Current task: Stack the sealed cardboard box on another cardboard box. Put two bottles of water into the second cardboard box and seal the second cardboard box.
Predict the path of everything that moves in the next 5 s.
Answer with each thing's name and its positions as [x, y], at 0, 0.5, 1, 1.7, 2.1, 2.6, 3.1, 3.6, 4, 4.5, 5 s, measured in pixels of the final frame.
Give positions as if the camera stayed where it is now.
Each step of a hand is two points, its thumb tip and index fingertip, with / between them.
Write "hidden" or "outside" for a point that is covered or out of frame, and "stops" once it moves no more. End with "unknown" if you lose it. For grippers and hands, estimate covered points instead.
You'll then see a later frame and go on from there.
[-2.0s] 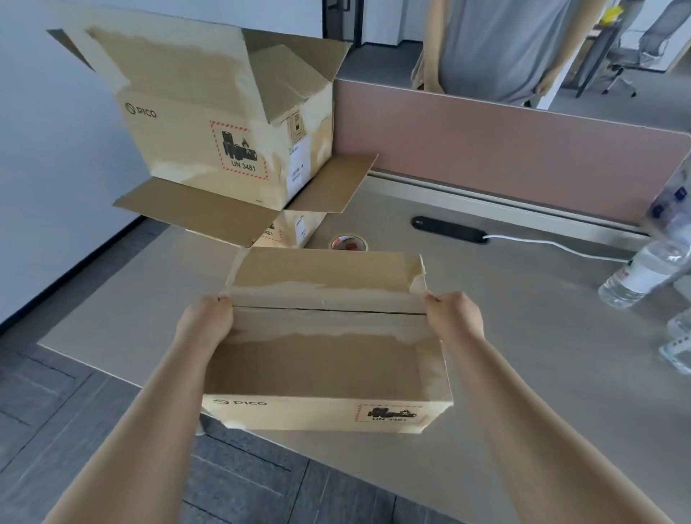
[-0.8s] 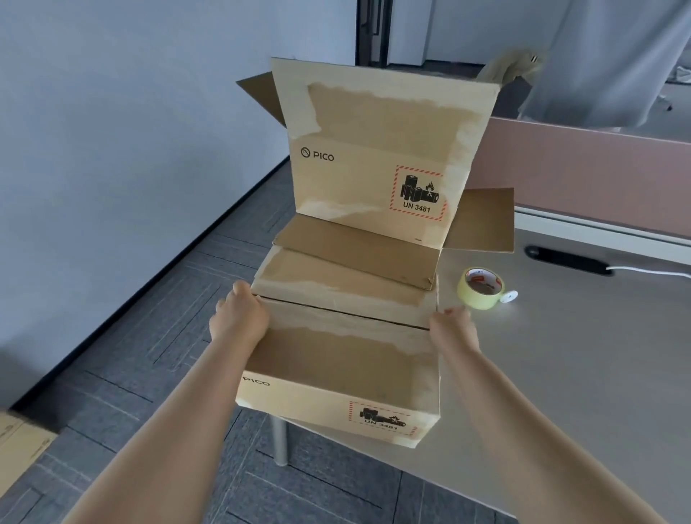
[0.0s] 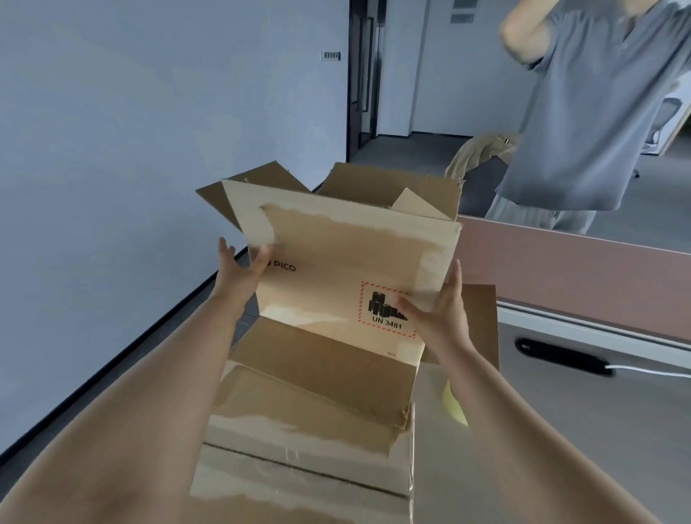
PICO cardboard box with flaps: [343, 265] [363, 252] [557, 341] outside outside outside outside outside outside outside outside
left hand: [266, 241]/[221, 235] [300, 228]/[278, 213] [497, 305]/[451, 280] outside outside outside outside outside outside outside outside
right hand: [386, 293]/[449, 254] [425, 263]/[460, 250] outside outside outside outside outside outside outside outside outside

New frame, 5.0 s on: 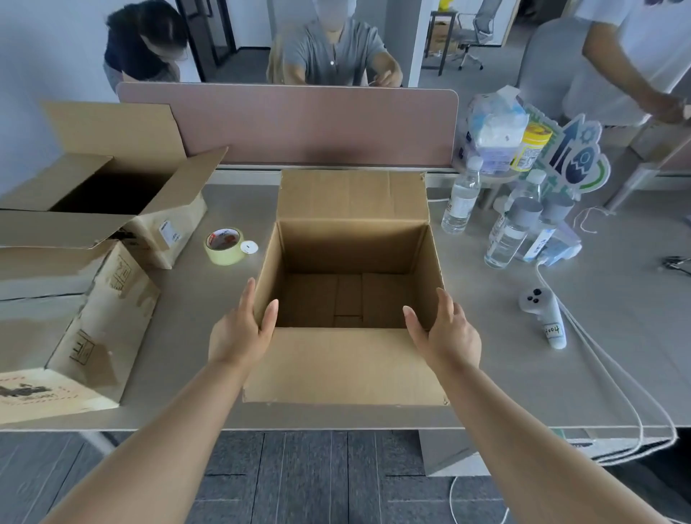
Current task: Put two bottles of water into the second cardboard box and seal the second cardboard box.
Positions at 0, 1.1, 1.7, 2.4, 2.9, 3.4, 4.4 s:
water bottle with white cap and red label: [462, 199] [462, 199] [462, 199] [462, 199] [467, 205] [502, 158] [317, 332]
clear water bottle with gray cap: [511, 234] [511, 234] [511, 234] [511, 234] [510, 236] [557, 165] [378, 337]
left hand: [269, 300]/[246, 275] [260, 248]/[250, 240] [289, 207]/[283, 200] [474, 200]/[477, 168] [482, 186]/[482, 169] [519, 112]/[504, 99] [325, 263]/[309, 263]
right hand: [410, 305]/[444, 286] [385, 258]/[399, 229] [377, 225]/[390, 208] [517, 216]/[532, 185] [518, 232]/[520, 200] [543, 145]/[580, 116] [350, 288]/[361, 289]

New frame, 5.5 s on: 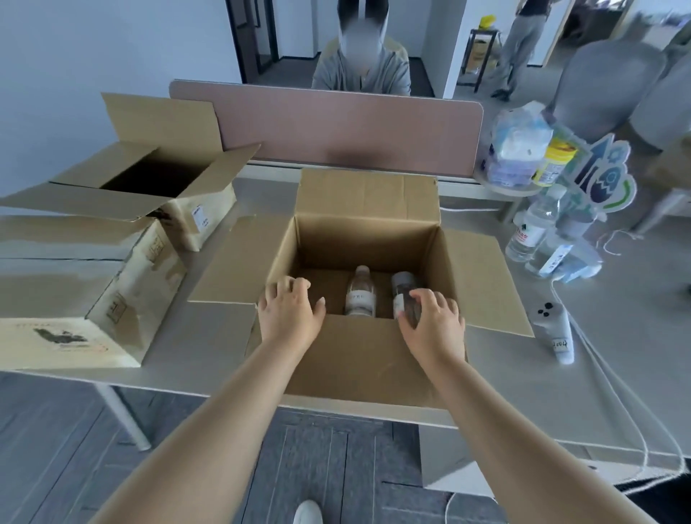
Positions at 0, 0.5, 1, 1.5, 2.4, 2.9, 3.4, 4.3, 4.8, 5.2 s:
PICO cardboard box with flaps: [365, 286] [362, 290] [361, 299] [363, 290] [361, 271] [360, 271] [360, 283] [361, 258] stops
roll of yellowish packing tape: [248, 231] [248, 231] [248, 231] [248, 231] [248, 231] [248, 231] [248, 231] [262, 232] [325, 172] [373, 194]
small round white cutter: hidden hidden [270, 238] [270, 238] [270, 238] [270, 238] [270, 238] [283, 230] [342, 167] [394, 203]
left hand: [320, 296]/[305, 282] [276, 316]/[253, 305] [265, 325]/[271, 307] [220, 257]/[267, 282] [282, 229]/[265, 218] [289, 190]/[301, 192] [300, 234]/[302, 226] [264, 239]/[273, 236] [326, 177]/[330, 175] [364, 207]/[370, 206]
right hand: [402, 306]/[413, 287] [420, 331]/[458, 311] [424, 323]/[447, 298] [472, 326]/[466, 300] [353, 258]/[364, 254] [351, 230]/[371, 207] [334, 219]/[344, 237] [328, 217]/[345, 200] [339, 211]/[380, 185] [391, 201]/[400, 189]

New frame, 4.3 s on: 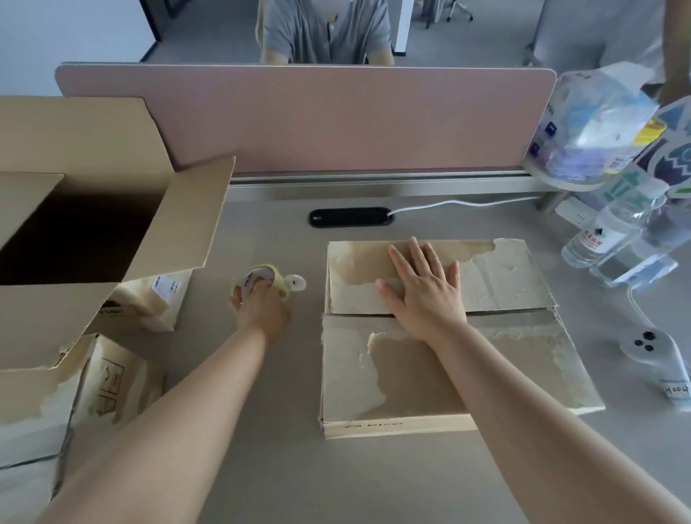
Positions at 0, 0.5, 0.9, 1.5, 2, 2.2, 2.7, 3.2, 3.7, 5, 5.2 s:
roll of yellowish packing tape: [262, 285] [367, 211] [454, 241] [496, 269] [526, 288] [524, 291] [512, 293] [513, 293] [502, 292] [491, 291] [494, 291]
small round white cutter: [295, 283] [401, 208] [490, 257] [560, 250] [568, 289] [591, 288] [594, 303] [575, 304] [564, 307] [559, 316] [593, 288]
left hand: [274, 304]/[283, 294] [384, 232]/[385, 225] [452, 273]/[465, 275] [500, 273]/[465, 224] [515, 300]/[508, 247] [515, 298]/[525, 256] [506, 292]/[517, 255] [513, 291]/[531, 252] [504, 304]/[485, 266] [500, 297]/[471, 265] [500, 299]/[477, 263]
right hand: [379, 278]/[392, 243] [403, 276]/[452, 222] [491, 259]/[502, 238] [550, 249]/[550, 263] [557, 292]/[566, 304] [583, 284]/[582, 289] [590, 297]/[587, 301] [571, 302]/[570, 304] [554, 312]/[559, 311] [533, 309]/[549, 331] [555, 283]/[584, 295]

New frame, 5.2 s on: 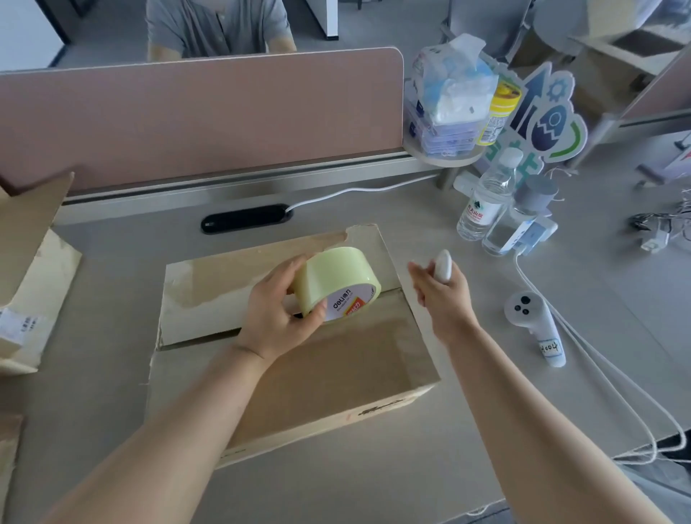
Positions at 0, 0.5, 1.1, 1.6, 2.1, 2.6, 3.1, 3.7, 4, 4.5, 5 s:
roll of yellowish packing tape: [338, 284] [343, 284] [288, 300] [292, 298] [239, 310] [255, 308] [204, 323] [229, 316] [185, 331] [206, 323] [167, 338]
small round white cutter: [443, 266] [385, 263] [368, 260] [334, 269] [331, 268] [307, 275] [311, 280] [285, 284] [283, 287] [263, 295] [242, 298]
left hand: [327, 295]/[316, 258] [336, 306]/[323, 248] [283, 305]/[283, 254] [300, 333]/[284, 246] [230, 316]/[244, 259] [250, 347]/[235, 290] [181, 351]/[179, 318] [205, 355]/[205, 319] [159, 356]/[152, 331] [197, 352]/[181, 331] [112, 323]/[176, 331]
right hand: [409, 266]/[430, 275] [389, 284]/[374, 285] [362, 274]/[365, 277] [339, 291]/[327, 292] [323, 295]/[329, 287] [296, 323]/[289, 293] [301, 330]/[301, 300] [275, 338]/[263, 303] [275, 334]/[278, 306] [257, 340]/[236, 316] [232, 348]/[215, 321]

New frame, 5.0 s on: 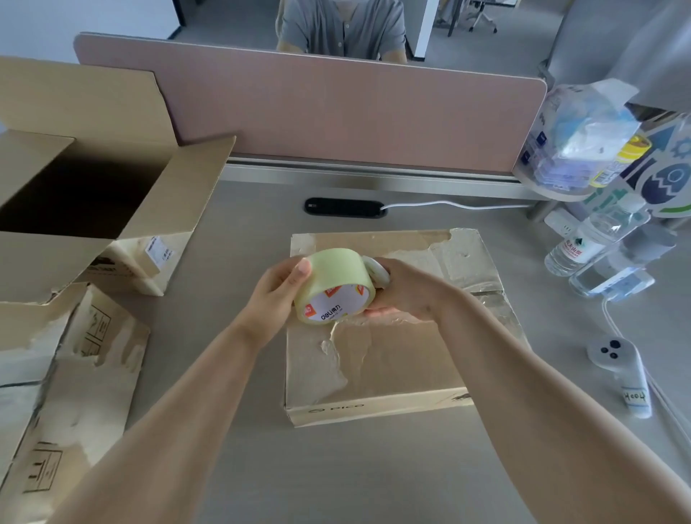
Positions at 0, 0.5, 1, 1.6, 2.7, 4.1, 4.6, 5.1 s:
PICO cardboard box with flaps: [399, 327] [399, 327] [399, 327] [421, 324] stops
roll of yellowish packing tape: [334, 286] [258, 292] [244, 323] [275, 339] [270, 351] [220, 370] [209, 356] [163, 331]
small round white cutter: [376, 271] [377, 274] [377, 273] [333, 261] [324, 279] [267, 339] [245, 317] [222, 295]
left hand: [315, 261]/[326, 285] [267, 249]/[227, 277] [255, 286]/[227, 313] [271, 295]/[248, 323] [285, 339]/[282, 322] [261, 347]/[257, 355] [241, 341]/[244, 339] [204, 297]/[190, 312]
right hand: [360, 312]/[346, 286] [358, 312]/[368, 288] [355, 307]/[367, 286] [311, 263]/[309, 268] [324, 285]/[316, 269] [261, 333]/[283, 330] [264, 333]/[279, 323] [224, 289]/[215, 297]

